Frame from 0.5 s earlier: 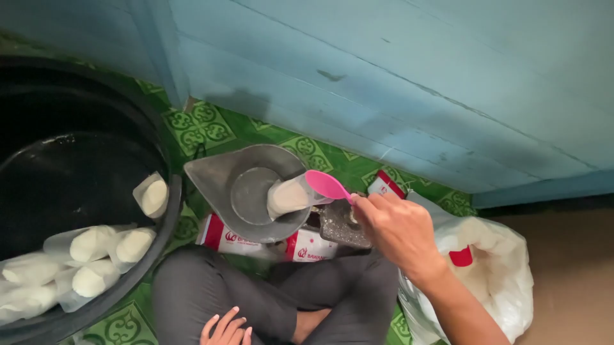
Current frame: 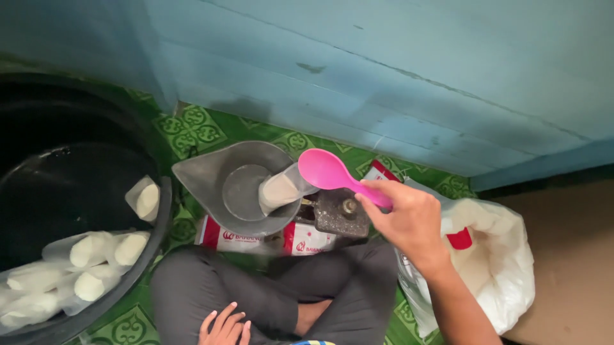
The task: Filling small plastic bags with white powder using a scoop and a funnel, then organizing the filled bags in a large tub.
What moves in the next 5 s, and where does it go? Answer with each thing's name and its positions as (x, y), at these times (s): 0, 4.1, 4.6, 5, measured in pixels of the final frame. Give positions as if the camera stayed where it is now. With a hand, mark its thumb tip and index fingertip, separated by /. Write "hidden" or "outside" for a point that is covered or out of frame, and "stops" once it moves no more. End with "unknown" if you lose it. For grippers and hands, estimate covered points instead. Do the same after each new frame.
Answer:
pink plastic spoon: (343, 179) (474, 276) (505, 283) (508, 259)
right hand: (364, 197)/(369, 182) (478, 299)/(470, 295) (512, 311)/(510, 311) (526, 288)/(529, 284)

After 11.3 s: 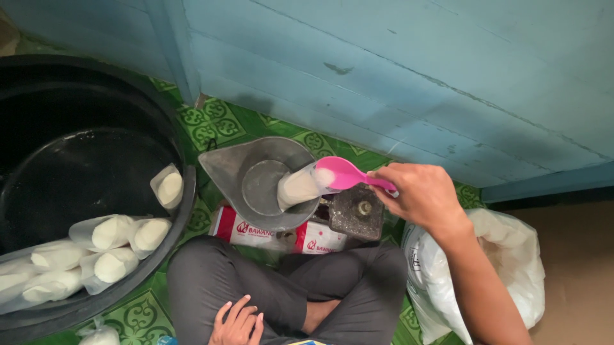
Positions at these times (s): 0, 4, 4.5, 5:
pink plastic spoon: (355, 176) (482, 293) (480, 292) (489, 291)
right hand: (379, 188)/(377, 176) (484, 314)/(478, 309) (483, 313)/(476, 309) (493, 314)/(486, 313)

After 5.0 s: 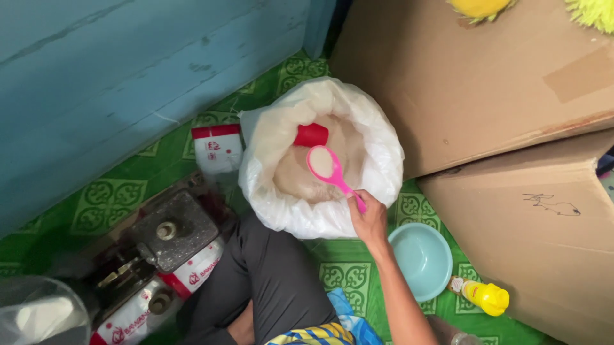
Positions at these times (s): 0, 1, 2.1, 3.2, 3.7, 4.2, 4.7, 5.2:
pink plastic spoon: (336, 177) (157, 244) outside outside outside outside outside outside
left hand: (268, 335)/(270, 342) outside outside outside outside outside stops
right hand: (350, 196)/(348, 198) (196, 252)/(190, 232) outside outside outside outside outside outside

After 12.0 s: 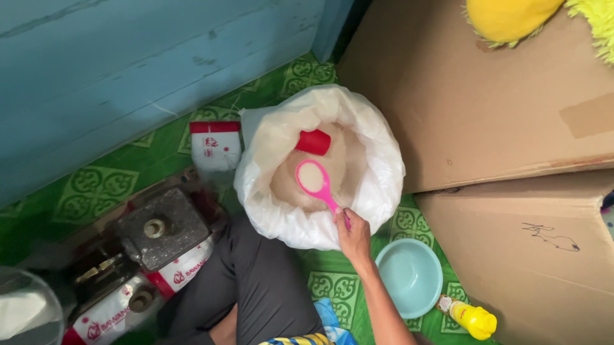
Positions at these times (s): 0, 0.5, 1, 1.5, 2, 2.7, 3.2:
pink plastic spoon: (324, 193) (310, 194) (146, 252) outside outside stops
right hand: (339, 211)/(336, 226) (332, 216)/(334, 230) (182, 268)/(184, 250) outside outside outside outside

